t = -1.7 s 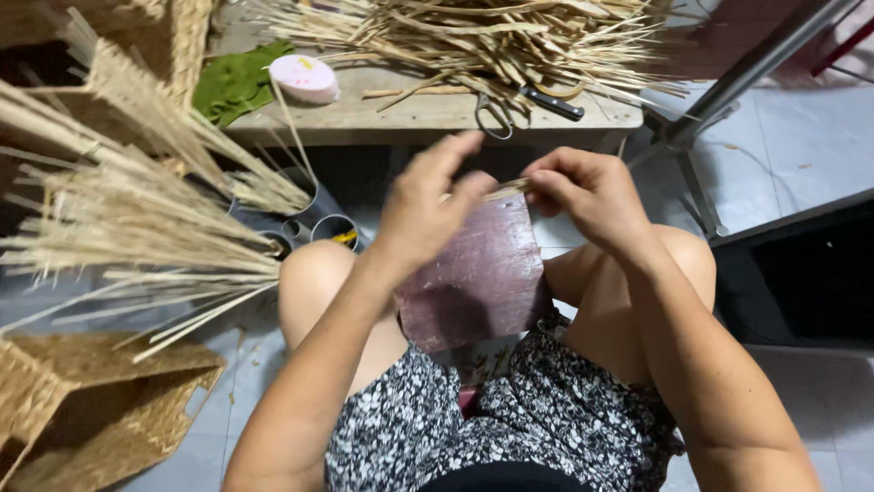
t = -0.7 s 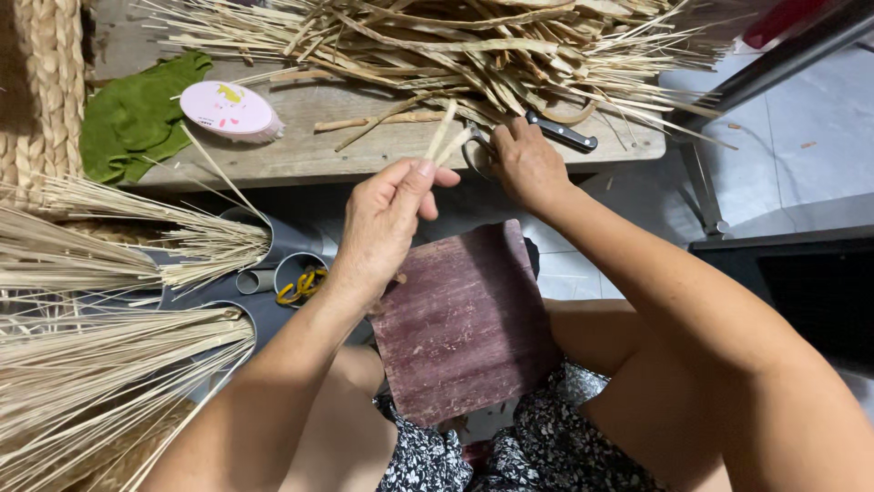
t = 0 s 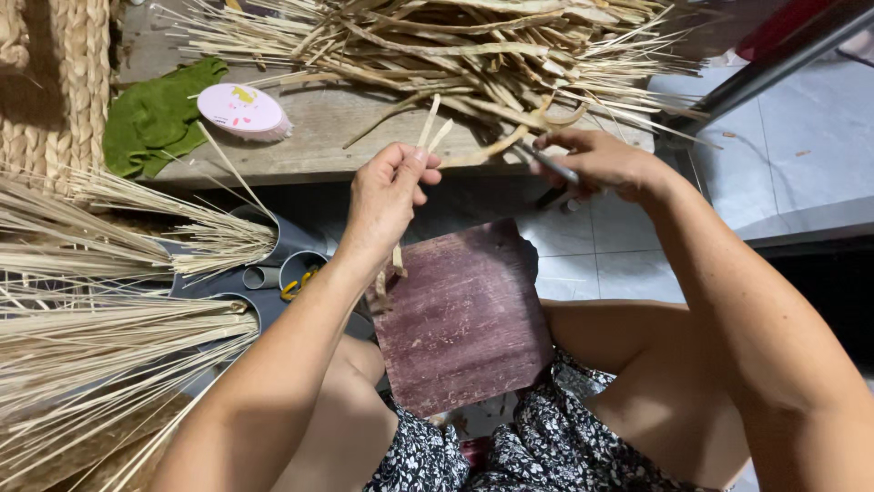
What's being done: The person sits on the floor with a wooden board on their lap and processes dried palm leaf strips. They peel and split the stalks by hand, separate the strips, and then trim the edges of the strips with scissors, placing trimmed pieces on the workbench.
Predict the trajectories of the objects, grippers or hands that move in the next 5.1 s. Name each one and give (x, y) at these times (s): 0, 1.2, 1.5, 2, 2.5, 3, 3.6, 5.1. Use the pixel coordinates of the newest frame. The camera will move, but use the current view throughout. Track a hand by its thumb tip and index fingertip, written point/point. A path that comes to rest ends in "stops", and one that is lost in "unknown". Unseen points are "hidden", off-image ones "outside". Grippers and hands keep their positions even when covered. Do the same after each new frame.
large metal scissors: (546, 161) (556, 164) (521, 163) (527, 138) (476, 210) (515, 203) (563, 188) (504, 262)
thin dried palm strip: (404, 198) (388, 181) (407, 188) (403, 198) (463, 253) (506, 268) (444, 261) (488, 277)
tan dried palm strip: (407, 198) (385, 195) (401, 200) (399, 208) (459, 250) (491, 246) (448, 268) (435, 249)
curved dried palm strip: (512, 137) (500, 148) (504, 181) stops
left hand: (426, 155)/(440, 168) (409, 107)/(419, 121) (438, 122)/(446, 139) (445, 120)/(456, 139) (591, 298)/(612, 289) (444, 213)/(446, 210) (464, 236)/(453, 227) (476, 243)/(471, 242)
right hand: (538, 164)/(531, 148) (550, 188)/(538, 163) (512, 187)/(502, 165) (524, 161)/(523, 164) (478, 220)/(463, 231) (490, 261)/(484, 223) (511, 230)/(521, 187) (482, 316)/(497, 250)

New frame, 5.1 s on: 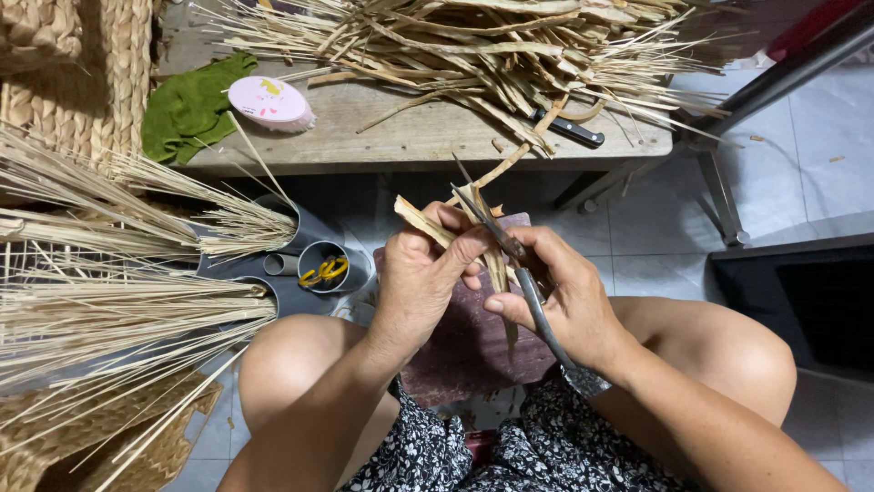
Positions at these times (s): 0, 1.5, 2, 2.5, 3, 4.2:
large metal scissors: (511, 253) (564, 216) (526, 256) (516, 255) (579, 253) (567, 254)
thin dried palm strip: (494, 267) (528, 312) (514, 288) (524, 306) (524, 319) (420, 296)
tan dried palm strip: (444, 238) (474, 262) (465, 253) (467, 252) (470, 255) (501, 257)
left hand: (484, 234)/(480, 233) (508, 256)/(515, 253) (489, 233)/(486, 233) (493, 237)/(490, 236) (495, 240)/(491, 242) (433, 210)/(423, 194)
right hand: (488, 304)/(505, 241) (522, 278)/(522, 240) (500, 303)/(505, 255) (498, 305)/(502, 265) (522, 281)/(537, 245) (510, 280)/(531, 245)

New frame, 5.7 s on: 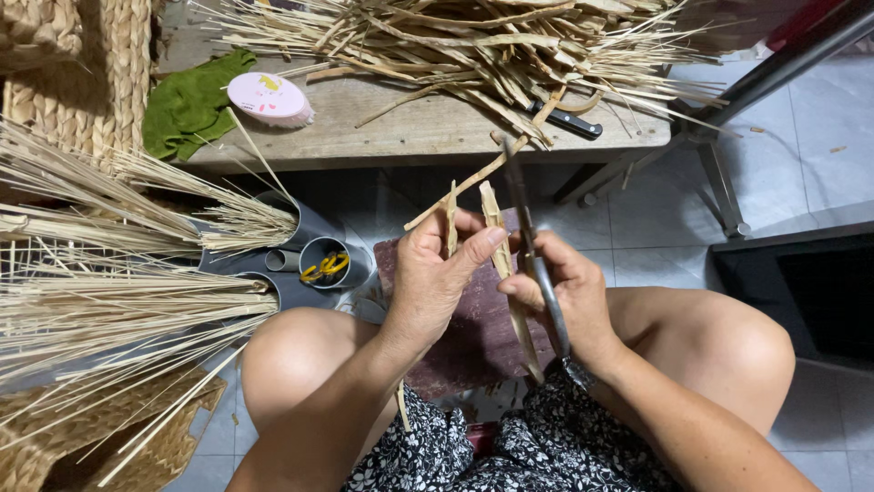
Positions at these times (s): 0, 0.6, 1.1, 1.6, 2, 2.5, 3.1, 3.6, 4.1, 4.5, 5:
large metal scissors: (527, 239) (550, 236) (517, 252) (517, 249) (541, 242) (693, 171) (727, 172) (770, 128) (749, 134) (722, 144) (624, 190)
thin dried palm strip: (442, 280) (458, 302) (444, 288) (444, 290) (441, 297) (335, 240) (438, 332) (472, 309) stops
tan dried palm strip: (508, 280) (506, 274) (504, 296) (505, 304) (497, 308) (370, 203) (441, 325) (476, 303) stops
curved dried palm strip: (494, 164) (494, 164) (494, 164) (494, 164) (494, 164) (494, 164) (494, 164) (503, 165) (535, 173) (577, 144) (578, 234)
left hand: (495, 233)/(486, 235) (496, 243)/(507, 230) (496, 241)/(488, 225) (499, 243)/(486, 233) (499, 238)/(492, 231) (300, 170)/(320, 167) (520, 319)/(525, 305) (502, 194)/(492, 173) (533, 173)/(527, 173) (564, 162)/(574, 158) (527, 281)/(541, 264)
right hand: (499, 287)/(510, 245) (510, 276)/(507, 232) (493, 300)/(497, 255) (497, 298)/(498, 257) (518, 273)/(516, 249) (659, 184)/(642, 171) (735, 167)/(707, 168) (735, 133)/(717, 114) (707, 140)/(699, 121) (666, 157)/(671, 134) (562, 230)/(579, 193)

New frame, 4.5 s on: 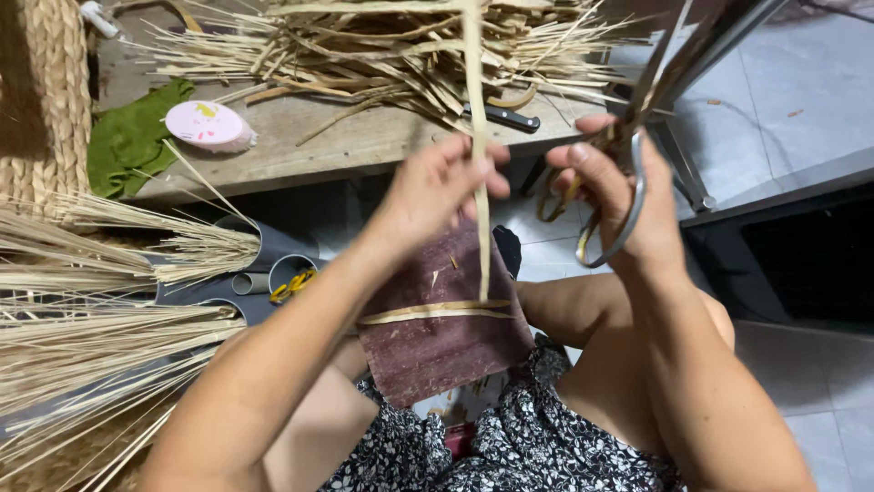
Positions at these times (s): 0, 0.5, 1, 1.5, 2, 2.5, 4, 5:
large metal scissors: (625, 134) (540, 188) (475, 239) (456, 245) (457, 250) (481, 240) (463, 247) (476, 249)
curved dried palm strip: (479, 150) (483, 238) (430, 268) (430, 262) (433, 264) (442, 286) (438, 284) (434, 287)
left hand: (486, 165)/(498, 159) (467, 284)/(480, 266) (410, 206)/(412, 202) (410, 215)/(407, 214) (413, 213)/(410, 218) (415, 215)/(420, 207) (426, 220)/(422, 211) (430, 218)/(420, 208)
right hand: (575, 152)/(581, 128) (487, 232)/(501, 194) (445, 281)/(457, 229) (428, 295)/(455, 230) (433, 295)/(455, 243) (443, 281)/(452, 244) (444, 294)/(449, 256) (461, 276)/(460, 263)

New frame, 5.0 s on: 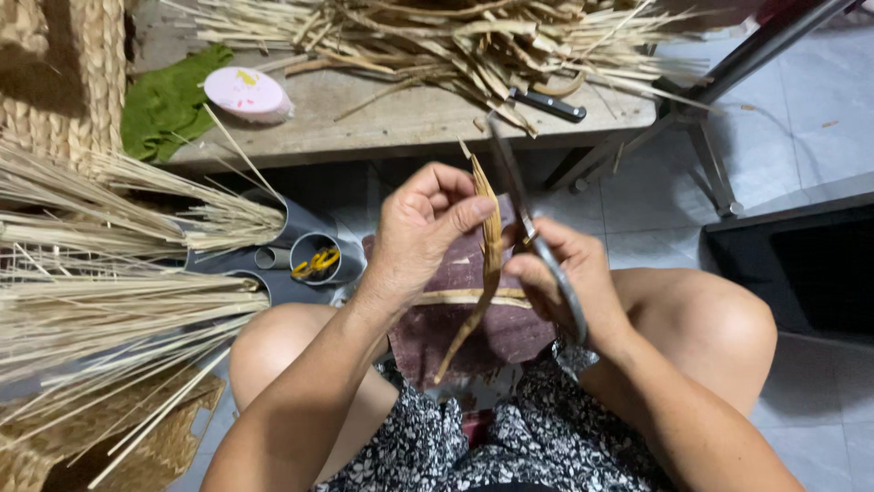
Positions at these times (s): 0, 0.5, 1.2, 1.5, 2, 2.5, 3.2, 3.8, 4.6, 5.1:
large metal scissors: (527, 232) (682, 166) (667, 172) (633, 167) (636, 172) (546, 205) (542, 213) (576, 193) (536, 212) (535, 214)
curved dried palm strip: (490, 267) (443, 282) (453, 316) stops
long dried palm strip: hidden hidden hidden (496, 26) (516, 110) (526, 222) (534, 245) (549, 282) (501, 279) (504, 283)
left hand: (488, 196)/(477, 186) (528, 285)/(534, 275) (483, 62)/(487, 53) (496, 36)/(494, 19) (533, 84)/(523, 72) (514, 176)/(509, 176) (530, 199)/(519, 200) (517, 189)/(547, 183) (508, 184)/(509, 181) (514, 190)/(513, 190)
right hand: (511, 259)/(508, 246) (679, 189)/(631, 180) (652, 189)/(617, 179) (615, 193)/(589, 182) (598, 200)/(591, 176) (508, 254)/(534, 193) (511, 255)/(526, 223) (535, 251)/(518, 215) (511, 254)/(512, 221) (512, 256)/(509, 231)

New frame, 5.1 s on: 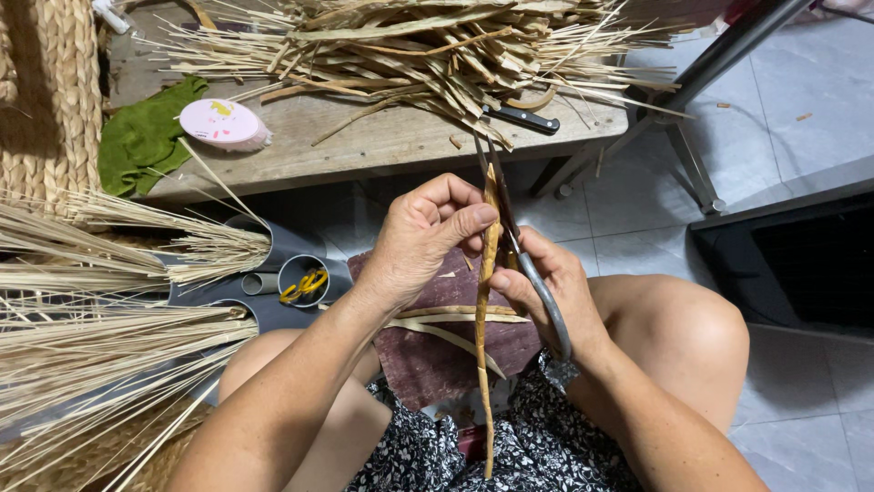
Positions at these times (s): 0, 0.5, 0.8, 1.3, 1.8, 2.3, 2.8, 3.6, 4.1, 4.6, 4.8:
large metal scissors: (509, 232) (525, 233) (604, 199) (642, 196) (600, 190) (587, 206) (525, 226) (524, 237) (548, 215) (523, 233) (516, 234)
long dried palm strip: (482, 303) (483, 294) (399, 232) (438, 304) stops
wide dried palm strip: hidden hidden hidden hidden (465, 34) (507, 117) (495, 222) (501, 236) (512, 273) (497, 261) (500, 262)
left hand: (487, 211)/(486, 210) (481, 203)/(483, 204) (436, 173)/(427, 163) (490, 262)/(487, 249) (482, 49)/(478, 32) (508, 109)/(506, 100) (490, 199)/(494, 194) (496, 208)/(497, 209) (491, 209)/(513, 191) (481, 196)/(484, 190) (485, 201)/(485, 197)
right hand: (489, 275)/(486, 250) (510, 262)/(500, 244) (594, 219)/(567, 206) (636, 223)/(595, 203) (586, 216)/(563, 203) (558, 234)/(554, 206) (496, 278)/(507, 230) (496, 275)/(500, 242) (515, 269)/(499, 236) (496, 266)/(496, 232) (489, 273)/(493, 237)

